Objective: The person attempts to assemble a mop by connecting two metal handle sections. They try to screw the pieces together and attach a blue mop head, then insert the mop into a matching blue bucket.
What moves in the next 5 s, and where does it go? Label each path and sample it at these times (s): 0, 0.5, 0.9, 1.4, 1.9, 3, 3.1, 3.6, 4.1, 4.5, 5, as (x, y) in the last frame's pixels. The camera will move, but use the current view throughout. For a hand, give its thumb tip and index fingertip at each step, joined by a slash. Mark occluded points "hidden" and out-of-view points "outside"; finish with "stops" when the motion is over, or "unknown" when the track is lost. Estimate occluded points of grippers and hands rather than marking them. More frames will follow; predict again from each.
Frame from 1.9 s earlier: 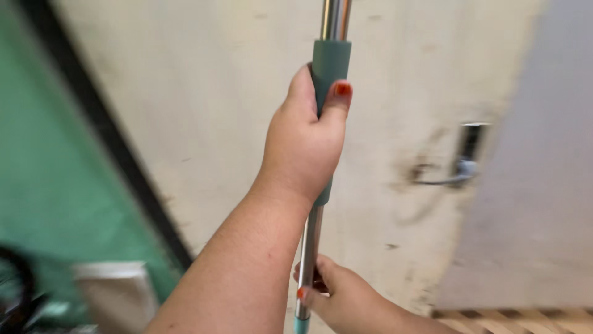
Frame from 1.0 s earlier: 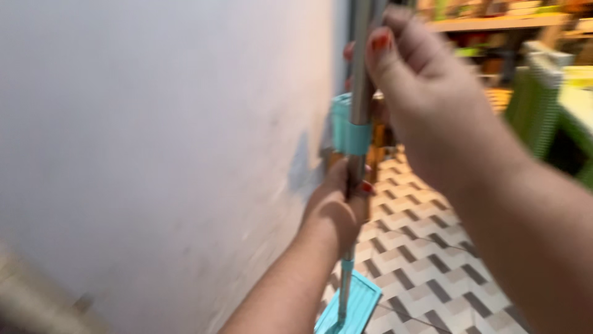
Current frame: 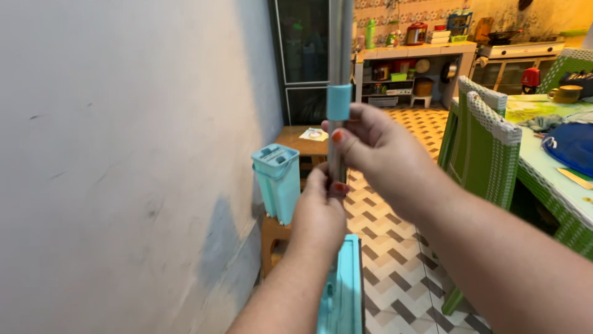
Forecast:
flat mop with metal handle and turquoise head: (337, 167) (335, 155) (312, 125) (263, 76) (274, 82) (264, 110) (264, 112) (270, 113) (249, 123) (248, 140) (247, 116)
left hand: (339, 189)/(337, 171) (344, 77)/(334, 63) (315, 65)/(312, 51) (272, 69)/(267, 64) (277, 55)/(275, 63) (255, 49)/(242, 43) (254, 51)/(239, 46) (254, 58)/(241, 55) (263, 126)/(253, 129) (259, 178)/(238, 168) (247, 192)/(236, 180)
right hand: (340, 137)/(337, 117) (327, 190)/(326, 184) (326, 153)/(344, 151) (288, 135)/(282, 139) (301, 112)/(295, 115) (269, 137)/(269, 141) (268, 137)/(268, 141) (258, 100)/(249, 90) (257, 149)/(256, 151) (257, 165)/(255, 164) (239, 103)/(239, 106)

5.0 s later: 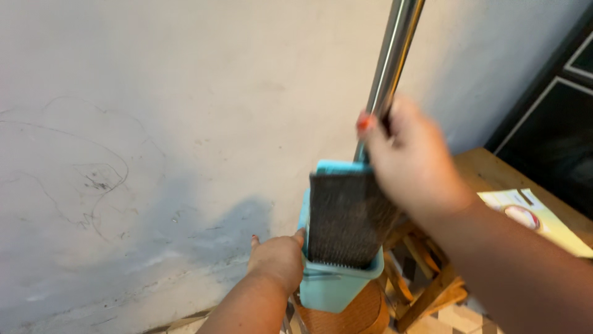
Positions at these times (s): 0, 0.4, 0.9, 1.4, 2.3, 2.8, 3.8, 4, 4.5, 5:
flat mop with metal handle and turquoise head: (361, 158) (355, 177) (367, 150) (358, 171) (339, 130) (322, 78) (326, 114) (303, 144) (330, 161) (339, 153)
left hand: (287, 267)/(303, 230) (284, 271)/(301, 236) (283, 274)/(299, 239) (286, 274)/(299, 242) (263, 292)/(272, 252) (269, 229)/(263, 216) (263, 262)/(274, 238) (263, 260)/(276, 248) (281, 253)/(288, 225) (281, 254)/(292, 220)
right hand: (360, 125)/(364, 129) (333, 220)/(338, 211) (348, 168)/(350, 168) (333, 215)/(343, 210) (336, 83)/(341, 88) outside/(328, 0) (316, 59)/(322, 62) (290, 111)/(298, 109) (319, 199)/(322, 192) (335, 117)/(341, 113)

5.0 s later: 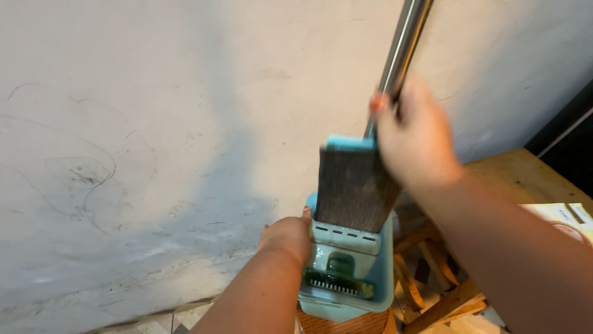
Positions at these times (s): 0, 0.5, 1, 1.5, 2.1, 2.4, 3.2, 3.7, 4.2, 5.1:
flat mop with metal handle and turquoise head: (371, 139) (370, 114) (358, 160) (385, 98) (355, 56) (227, 79) hidden hidden hidden hidden
left hand: (294, 242)/(309, 206) (286, 253)/(303, 215) (291, 250)/(301, 215) (291, 244)/(304, 210) (252, 258)/(251, 221) (133, 235)/(113, 208) unknown
right hand: (371, 98)/(379, 93) (378, 73)/(379, 71) (337, 200)/(338, 191) (398, 36)/(401, 30) outside outside outside unknown

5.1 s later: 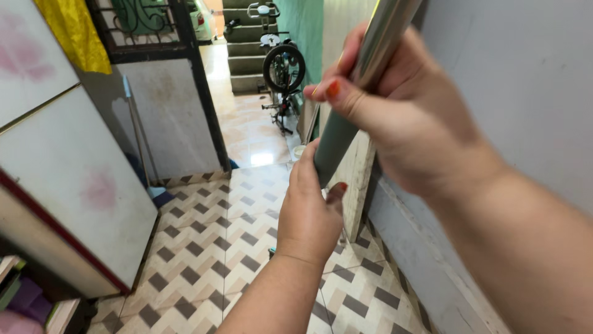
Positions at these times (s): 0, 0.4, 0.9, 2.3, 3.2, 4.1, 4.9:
flat mop with metal handle and turquoise head: (334, 148) (282, 125) (265, 176) (250, 153) (262, 141) (263, 136) (289, 141)
left hand: (331, 186)/(316, 143) (283, 154)/(288, 130) (270, 186)/(275, 168) (259, 179)/(264, 160) (279, 167)/(288, 150) (269, 160)/(278, 149) (311, 168)/(328, 161)
right hand: (329, 85)/(345, 65) (279, 95)/(272, 84) (262, 178)/(260, 169) (270, 163)/(269, 164) (282, 143)/(285, 149) (273, 146)/(276, 150) (309, 141)/(313, 148)

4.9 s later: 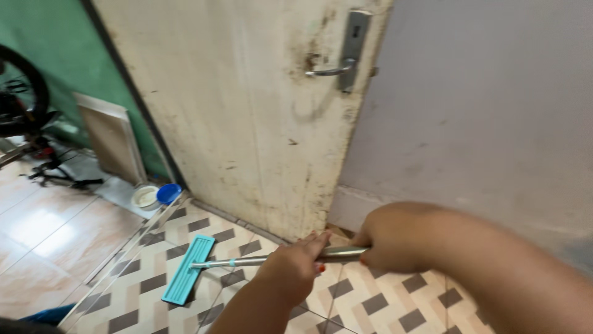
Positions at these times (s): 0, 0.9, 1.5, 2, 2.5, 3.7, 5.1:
flat mop with metal handle and turquoise head: (255, 261) (233, 235) (203, 231) (248, 263) (202, 260) outside outside
left hand: (318, 265)/(326, 233) (268, 251)/(277, 236) (232, 279)/(237, 235) (325, 259)/(314, 242) (256, 258)/(254, 248) (295, 321)/(281, 302) outside
right hand: (368, 264)/(357, 258) (301, 242)/(300, 246) (251, 251)/(262, 256) (368, 248)/(357, 249) (285, 257)/(290, 257) outside/(326, 326) outside

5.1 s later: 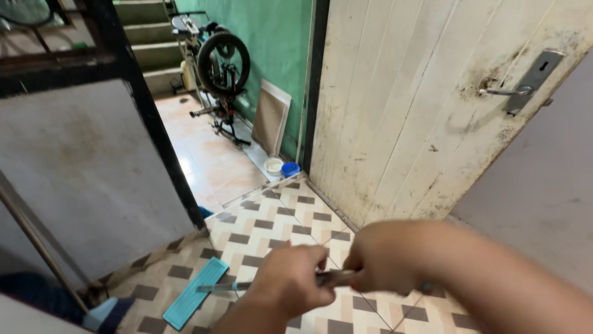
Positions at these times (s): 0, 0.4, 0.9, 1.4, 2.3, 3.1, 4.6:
flat mop with metal handle and turquoise head: (248, 287) (215, 298) outside outside outside outside outside
left hand: (330, 293)/(317, 270) outside/(262, 310) outside outside outside outside outside/(408, 329)
right hand: (357, 286)/(358, 286) outside outside outside outside outside outside

